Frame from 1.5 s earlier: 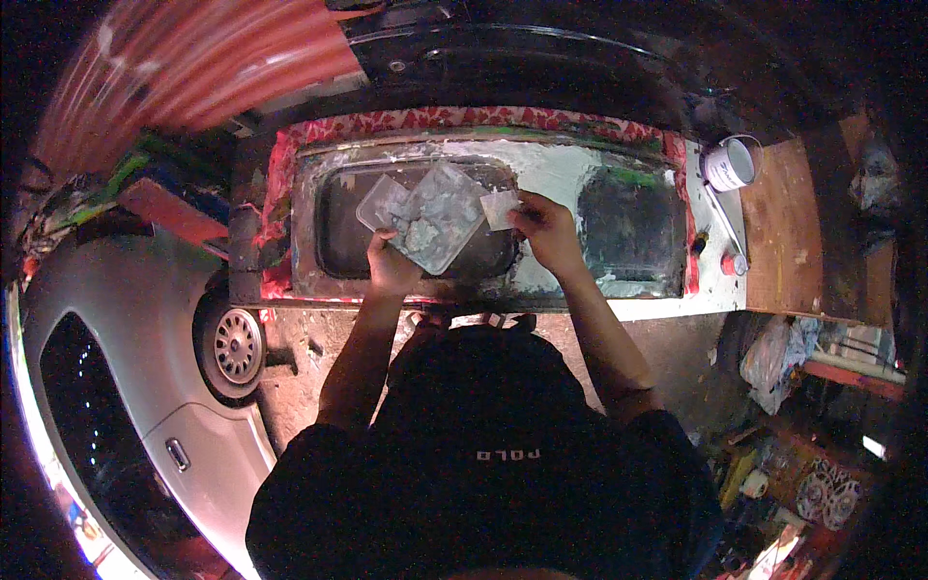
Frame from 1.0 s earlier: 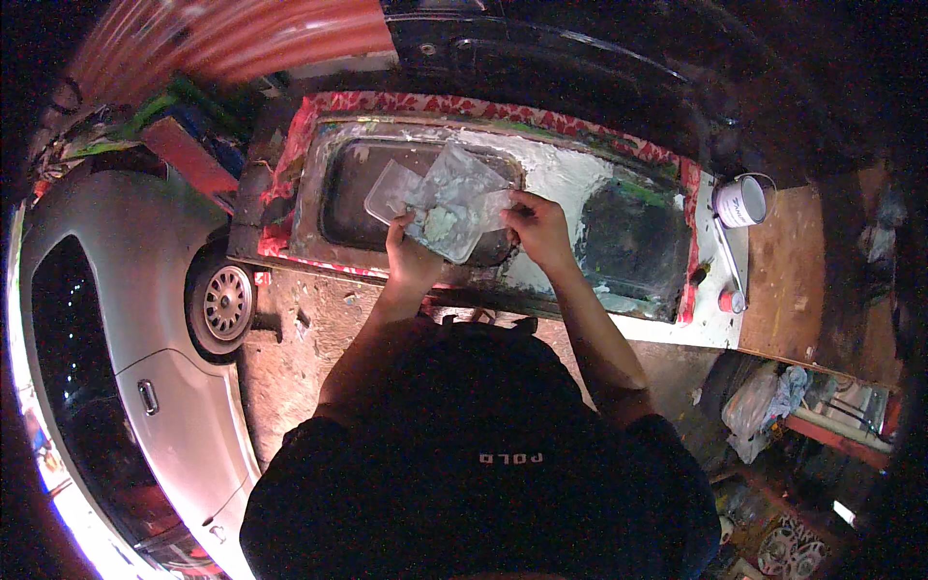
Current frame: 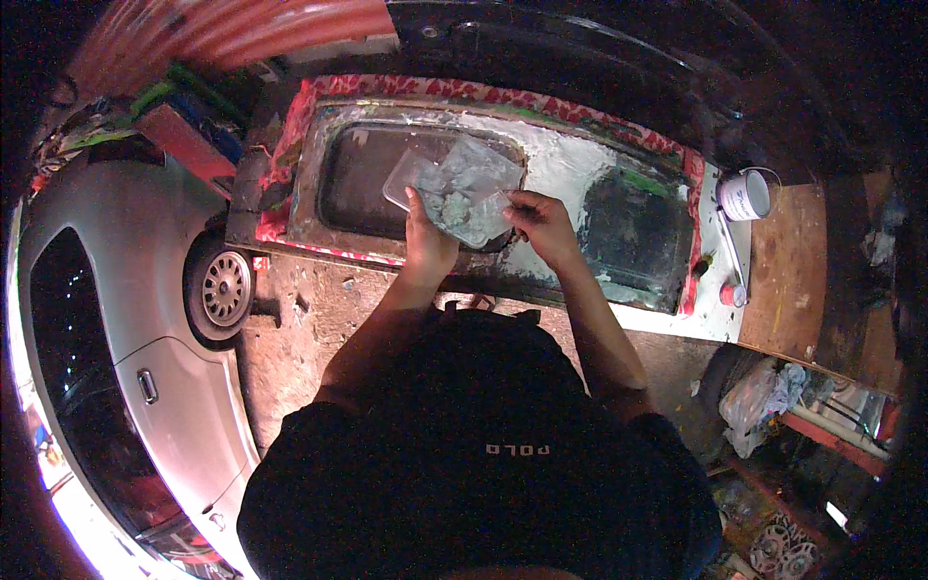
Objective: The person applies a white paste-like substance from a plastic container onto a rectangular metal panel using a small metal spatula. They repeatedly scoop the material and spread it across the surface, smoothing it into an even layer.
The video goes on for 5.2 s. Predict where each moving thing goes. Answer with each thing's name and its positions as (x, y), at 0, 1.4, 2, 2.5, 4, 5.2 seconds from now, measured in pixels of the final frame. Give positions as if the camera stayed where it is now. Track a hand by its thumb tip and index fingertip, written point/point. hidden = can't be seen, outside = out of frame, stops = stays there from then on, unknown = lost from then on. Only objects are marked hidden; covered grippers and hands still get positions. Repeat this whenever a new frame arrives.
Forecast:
clear plastic lids with paste: (458, 190) (471, 194) (476, 196) (497, 218) (486, 221) hidden
small flat spatula: (497, 210) (495, 200) (508, 193) (510, 187) (487, 216) (562, 251)
left hand: (408, 189)/(446, 173) (434, 185)/(461, 173) (436, 184)/(467, 175) (457, 182)/(494, 184) (453, 174)/(483, 175) unknown
right hand: (503, 216)/(502, 198) (499, 208)/(497, 192) (516, 199)/(518, 185) (519, 195)/(514, 178) (503, 221)/(489, 205) (555, 250)/(557, 240)

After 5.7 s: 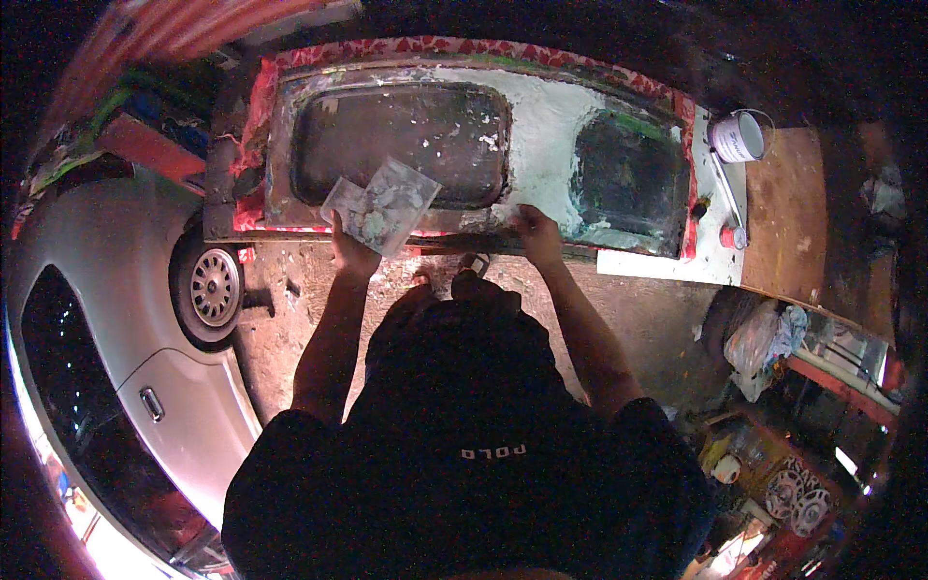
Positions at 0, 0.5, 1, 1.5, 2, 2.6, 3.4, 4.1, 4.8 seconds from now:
clear plastic lids with paste: (383, 206) (366, 234) (348, 253) (346, 252) (349, 255) (375, 264) (396, 280) (376, 279) (374, 264)
small flat spatula: (508, 216) (492, 223) (484, 226) (504, 216) (482, 217) (482, 211) (473, 214) (482, 213) (526, 189)
left hand: (334, 211)/(364, 197) (313, 236)/(348, 220) (298, 253)/(329, 234) (298, 252)/(330, 233) (300, 257)/(331, 234) (325, 280)/(347, 252) (351, 307)/(370, 275) (334, 306)/(354, 273) (325, 281)/(347, 252)
right hand: (514, 219)/(517, 210) (497, 235)/(490, 221) (485, 238)/(482, 226) (514, 233)/(512, 215) (499, 230)/(479, 221) (504, 225)/(499, 219) (492, 217)/(473, 213) (503, 219)/(499, 217) (528, 196)/(530, 182)

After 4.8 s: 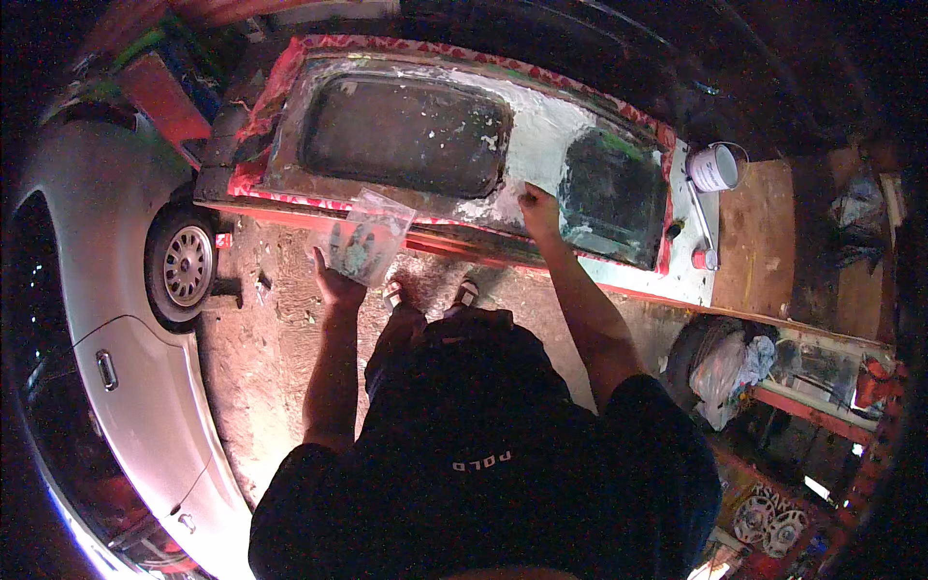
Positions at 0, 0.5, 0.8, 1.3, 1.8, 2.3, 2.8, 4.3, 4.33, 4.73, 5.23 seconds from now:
clear plastic lids with paste: (364, 239) (357, 235) (350, 232) (355, 219) (360, 228) (373, 222) (374, 215) (370, 229) (371, 229) (384, 229) (384, 227)
small flat spatula: (516, 191) (499, 186) (496, 193) (517, 197) (500, 186) (492, 201) (533, 193) (508, 180) (508, 180) (500, 174) (528, 178)
left hand: (314, 247)/(339, 225) (308, 239)/(336, 219) (301, 234)/(329, 215) (303, 222)/(333, 204) (307, 230)/(339, 211) (321, 220)/(351, 204) (320, 218)/(354, 203) (317, 234)/(347, 217) (318, 234)/(349, 217) (332, 234)/(359, 216) (330, 236)/(356, 216)
right hand: (518, 197)/(521, 185) (499, 200)/(503, 194) (499, 207)/(501, 202) (521, 209)/(516, 196) (508, 199)/(508, 183) (494, 218)/(497, 208) (530, 195)/(528, 191) (522, 184)/(517, 170) (518, 184)/(514, 169) (507, 189)/(509, 175) (531, 188)/(526, 174)

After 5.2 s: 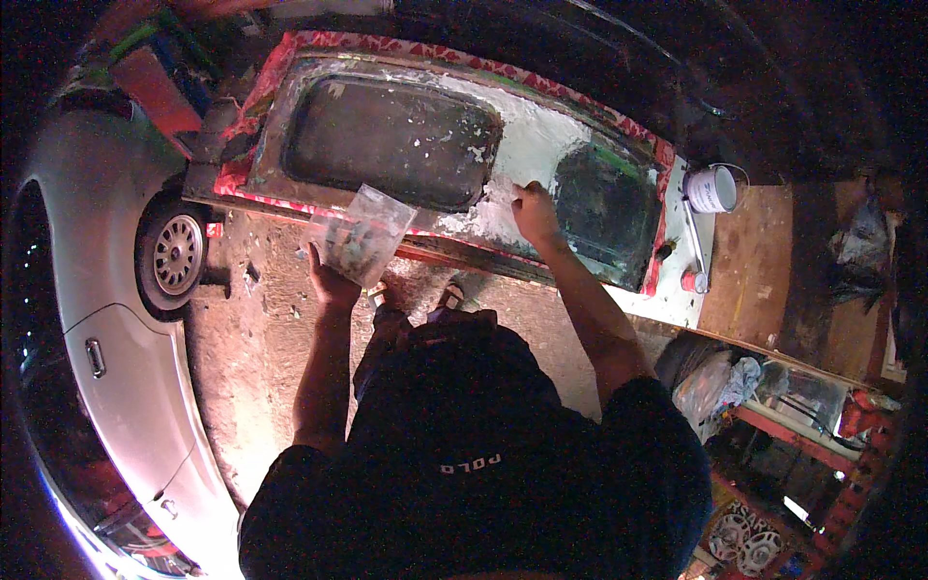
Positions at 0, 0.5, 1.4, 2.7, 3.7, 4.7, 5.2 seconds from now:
clear plastic lids with paste: (364, 236) (359, 242) (381, 258) (381, 253) (373, 257) (350, 264) (350, 254)
small flat spatula: (516, 191) (486, 182) (484, 187) (491, 200) (471, 214) (487, 206) (481, 203)
left hand: (309, 244)/(337, 224) (307, 248)/(334, 228) (329, 269)/(354, 245) (330, 264)/(357, 241) (321, 264)/(348, 242) (302, 275)/(328, 251) (298, 259)/(329, 236)
right hand: (519, 202)/(514, 187) (495, 196)/(486, 181) (496, 199)/(488, 188) (499, 213)/(495, 197) (484, 223)/(475, 206) (499, 216)/(492, 201) (486, 210)/(489, 198)

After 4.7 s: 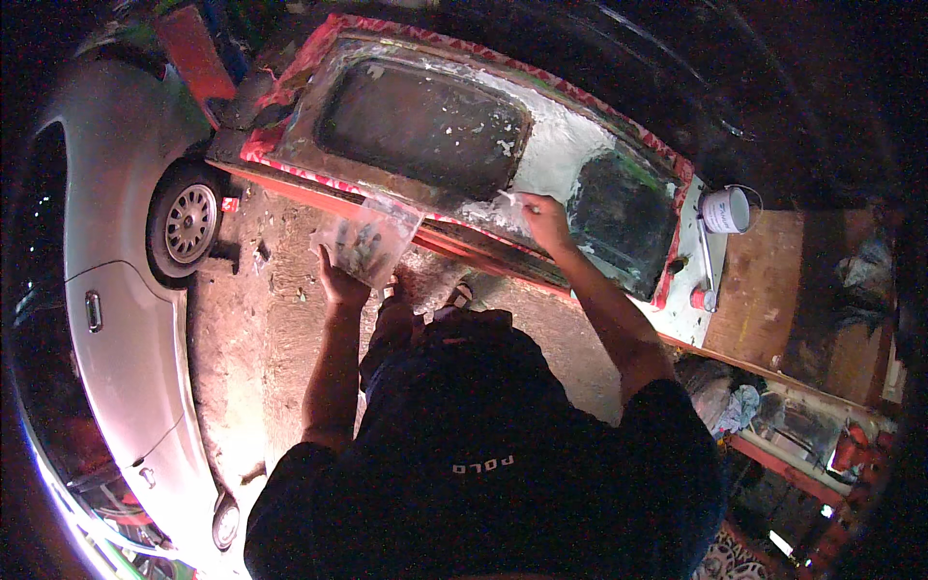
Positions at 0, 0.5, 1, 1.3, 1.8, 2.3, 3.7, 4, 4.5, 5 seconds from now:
clear plastic lids with paste: (370, 239) (372, 229) (359, 224) (363, 219) (363, 208) (369, 204) (405, 141) (413, 142) (420, 138) (435, 120)
small flat spatula: (510, 200) (504, 197) (499, 203) (502, 207) (498, 214) (531, 216) (471, 156) (475, 153) (486, 160) (486, 177)
left hand: (320, 244)/(349, 225) (319, 227)/(352, 210) (306, 216)/(340, 202) (311, 209)/(344, 198) (312, 199)/(348, 186) (316, 195)/(353, 183) (353, 147)/(396, 129) (365, 153)/(407, 134) (362, 131)/(415, 117) (378, 125)/(417, 108)
right hand: (521, 211)/(516, 195) (509, 204)/(513, 192) (501, 219)/(502, 208) (500, 223)/(505, 214) (501, 228)/(505, 224) (525, 222)/(527, 220) (465, 201)/(464, 163) (474, 202)/(463, 169) (483, 204)/(476, 176) (481, 213)/(477, 188)

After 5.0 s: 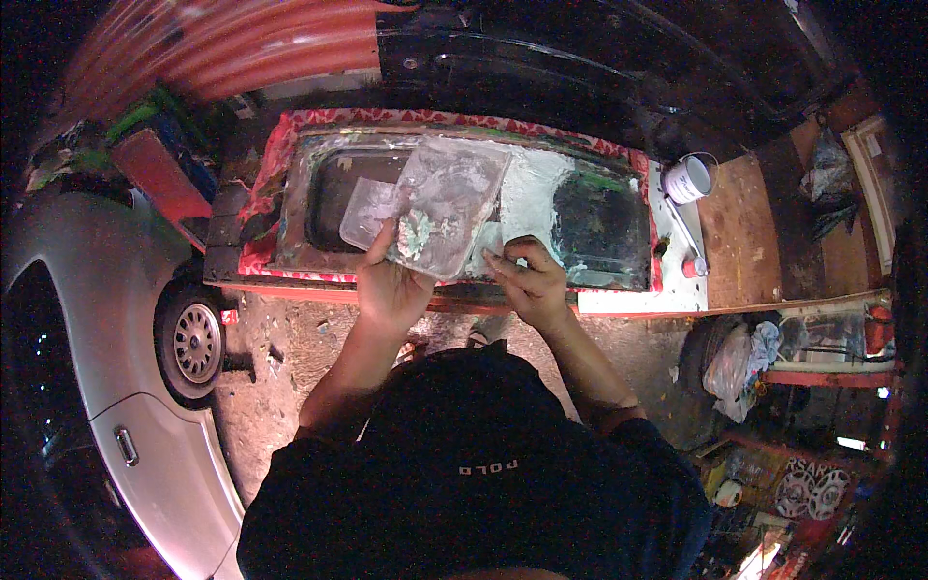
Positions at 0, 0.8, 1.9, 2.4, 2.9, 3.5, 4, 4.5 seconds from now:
clear plastic lids with paste: (432, 207) (436, 211) (372, 265) (368, 280) stops
small flat spatula: (489, 244) (503, 208) (516, 266) (485, 273) (503, 268) (488, 267) (473, 267) (487, 261)
left hand: (385, 224)/(414, 201) (406, 212)/(430, 199) (347, 269)/(370, 255) (341, 283)/(363, 269) stops
right hand: (492, 274)/(486, 256) (519, 210)/(516, 208) (515, 262)/(518, 264) (482, 280)/(486, 270) (502, 273)/(510, 263) (489, 272)/(490, 262) (476, 272)/(478, 267) (486, 268)/(490, 263)

